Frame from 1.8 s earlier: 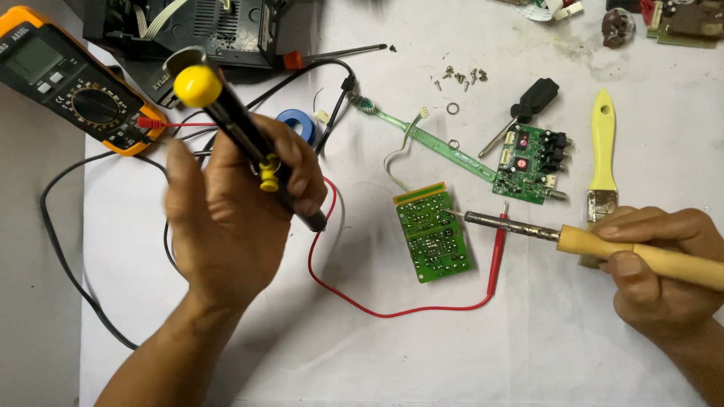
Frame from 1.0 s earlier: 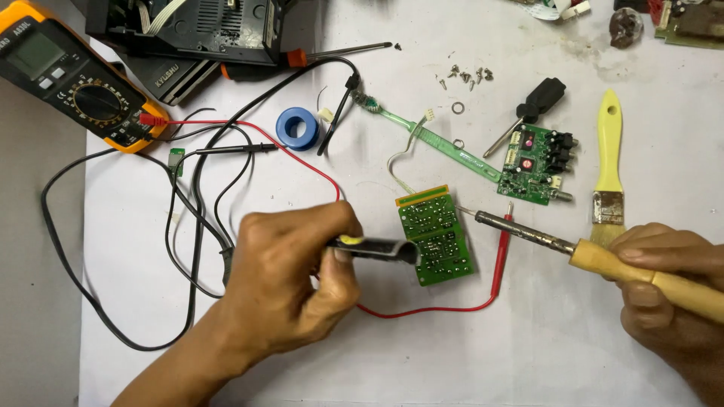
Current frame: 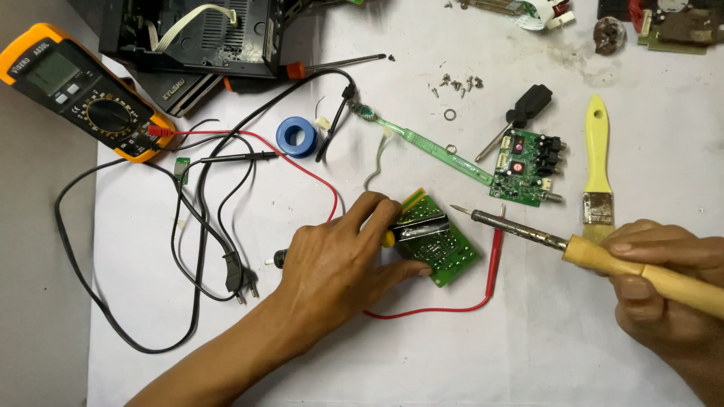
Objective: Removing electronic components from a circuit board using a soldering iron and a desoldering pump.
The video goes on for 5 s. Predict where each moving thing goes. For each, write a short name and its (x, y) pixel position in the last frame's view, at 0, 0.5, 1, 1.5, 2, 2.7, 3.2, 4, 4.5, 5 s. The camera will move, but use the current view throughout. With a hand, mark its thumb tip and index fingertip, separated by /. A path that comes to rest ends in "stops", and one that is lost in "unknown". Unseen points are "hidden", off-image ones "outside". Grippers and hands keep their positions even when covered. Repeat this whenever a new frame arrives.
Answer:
black and yellow desoldering pump: (398, 233) (331, 176) (278, 191) (278, 155) stops
soldering iron with wooden handle: (588, 254) (568, 256) (552, 250) stops
left hand: (426, 266)/(393, 211) (352, 199)/(335, 144) (337, 218)/(281, 186) (288, 168)/(282, 148) (295, 172)/(287, 152) (300, 173)/(288, 150) (302, 173)/(291, 148) stops
right hand: (631, 275)/(627, 254) (597, 269)/(593, 256) (575, 257)/(578, 249) (573, 259)/(573, 250) (570, 262)/(573, 249) (570, 263)/(572, 249) (569, 261)/(574, 252) (566, 265)/(569, 250) (574, 267)/(573, 253) (579, 267)/(579, 246)

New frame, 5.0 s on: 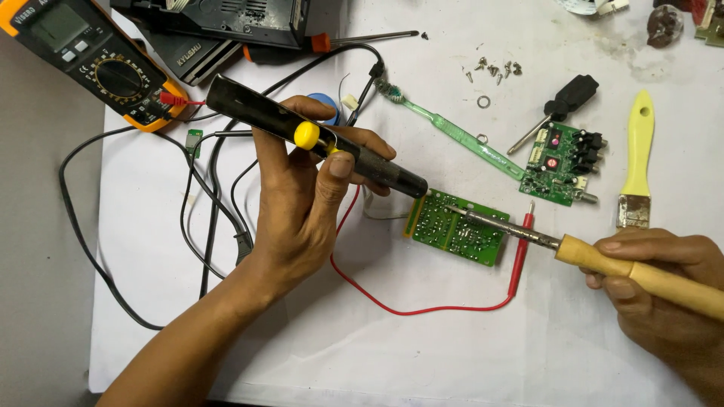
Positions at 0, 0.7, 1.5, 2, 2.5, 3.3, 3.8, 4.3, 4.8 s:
black and yellow desoldering pump: (318, 139) (321, 140) (340, 159) (365, 183) (428, 186) (438, 145) (440, 148) (444, 152) (465, 111)
soldering iron with wooden handle: (580, 254) (578, 253) (578, 253) (575, 254) (574, 255) (570, 254) (570, 254) (570, 254) (594, 246)
left hand: (342, 156)/(327, 122) (344, 159)/(330, 123) (366, 180)/(347, 143) (399, 210)/(367, 157) (467, 232)/(442, 168) (470, 186)/(461, 94) (469, 189)/(461, 101) (471, 193)/(466, 104) (486, 155)/(477, 99)
right hand: (611, 274)/(611, 252) (608, 276)/(615, 252) (607, 276)/(609, 251) (595, 267)/(606, 256) (594, 273)/(592, 257) (584, 267)/(590, 257) (587, 271)/(588, 258) (584, 273)/(590, 256) (623, 265)/(618, 246)

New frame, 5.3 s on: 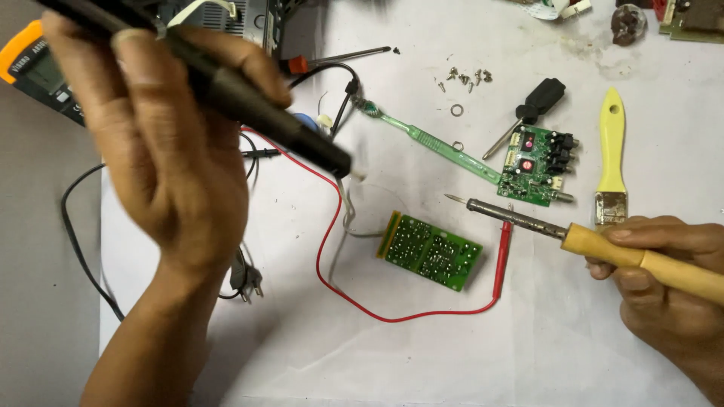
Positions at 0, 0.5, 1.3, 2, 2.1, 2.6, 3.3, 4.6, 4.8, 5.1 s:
black and yellow desoldering pump: (209, 81) (385, 217) (326, 161) (352, 160) (350, 160) (351, 158) (351, 157) (115, 160) (161, 131) (333, 147)
soldering iron with wooden handle: (586, 242) (585, 227) (599, 193) (591, 201) (590, 202) (587, 201) (583, 201) (574, 201) stops
green circuit board with orange edge and white cable: (430, 251) (426, 252) (447, 207) stops
left hand: (152, 44)/(167, 33) (394, 285)/(402, 201) (348, 176)/(335, 160) (342, 194)/(341, 153) (342, 192)/(341, 152) (344, 193)/(342, 150) (344, 192)/(343, 150) (90, 182)/(164, 197) (88, 112)/(207, 137) (315, 147)/(365, 151)
right hand: (630, 267)/(618, 237) (637, 231)/(617, 222) (643, 188)/(641, 185) (632, 191)/(629, 199) (630, 192)/(632, 199) (625, 193)/(626, 199) (624, 191)/(620, 197) (610, 188)/(608, 191) stops

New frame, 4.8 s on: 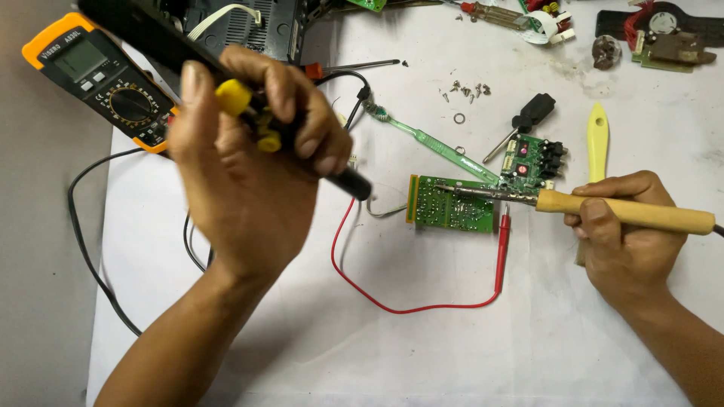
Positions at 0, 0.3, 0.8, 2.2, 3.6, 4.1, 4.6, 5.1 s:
black and yellow desoldering pump: (232, 99) (366, 132) (406, 123) (380, 103) (322, 201) stops
soldering iron with wooden handle: (562, 203) (561, 204) (562, 207) (586, 202) (574, 204) (578, 212) (570, 217) (571, 217)
left hand: (193, 70)/(268, 109) (361, 123)/(391, 138) (444, 143)/(430, 127) (424, 123)/(415, 108) (435, 231)/(423, 175) (439, 238)/(396, 184) (439, 238)/(393, 192) (440, 237)/(393, 192)
right hand: (595, 191)/(592, 196) (595, 192)/(591, 196) (595, 199)/(596, 198) (631, 193)/(623, 198) (604, 193)/(603, 198) (610, 200)/(608, 204) (598, 207)/(604, 211) (602, 212)/(606, 215)

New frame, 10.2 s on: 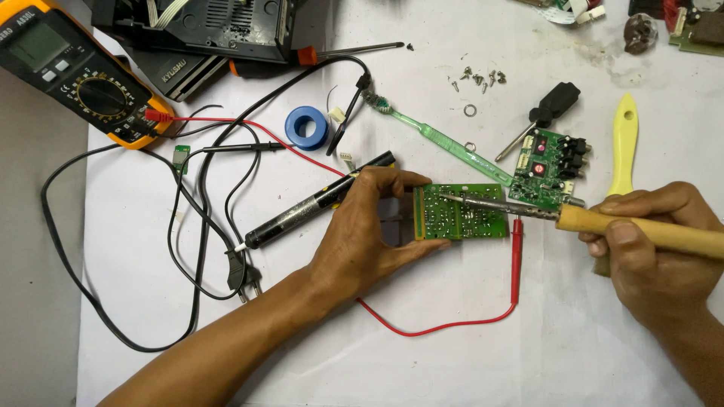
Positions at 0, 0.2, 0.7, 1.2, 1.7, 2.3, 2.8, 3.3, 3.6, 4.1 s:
soldering iron with wooden handle: (583, 220) (585, 218) (586, 218) (608, 207) (697, 172) outside (723, 156) (716, 153) (711, 152) (707, 155)
green circuit board with orange edge and white cable: (460, 211) (460, 211) (460, 211) (460, 212) (472, 225) (470, 218) (468, 217) (395, 144) (381, 149) (396, 202)
left hand: (445, 245)/(400, 192) (444, 245)/(398, 194) (444, 243)/(400, 195) (443, 244)/(410, 182) (449, 259)/(418, 192) (440, 254)/(383, 190) (437, 252)/(379, 187) (356, 180)/(376, 138) (346, 180)/(389, 124) (358, 228)/(401, 163)
right hand: (618, 215)/(621, 217) (622, 215)/(624, 215) (623, 214)/(626, 214) (654, 204)/(643, 205) (723, 165)/(722, 184) (721, 190)/outside (719, 185)/outside (712, 182)/outside outside (714, 179)/outside

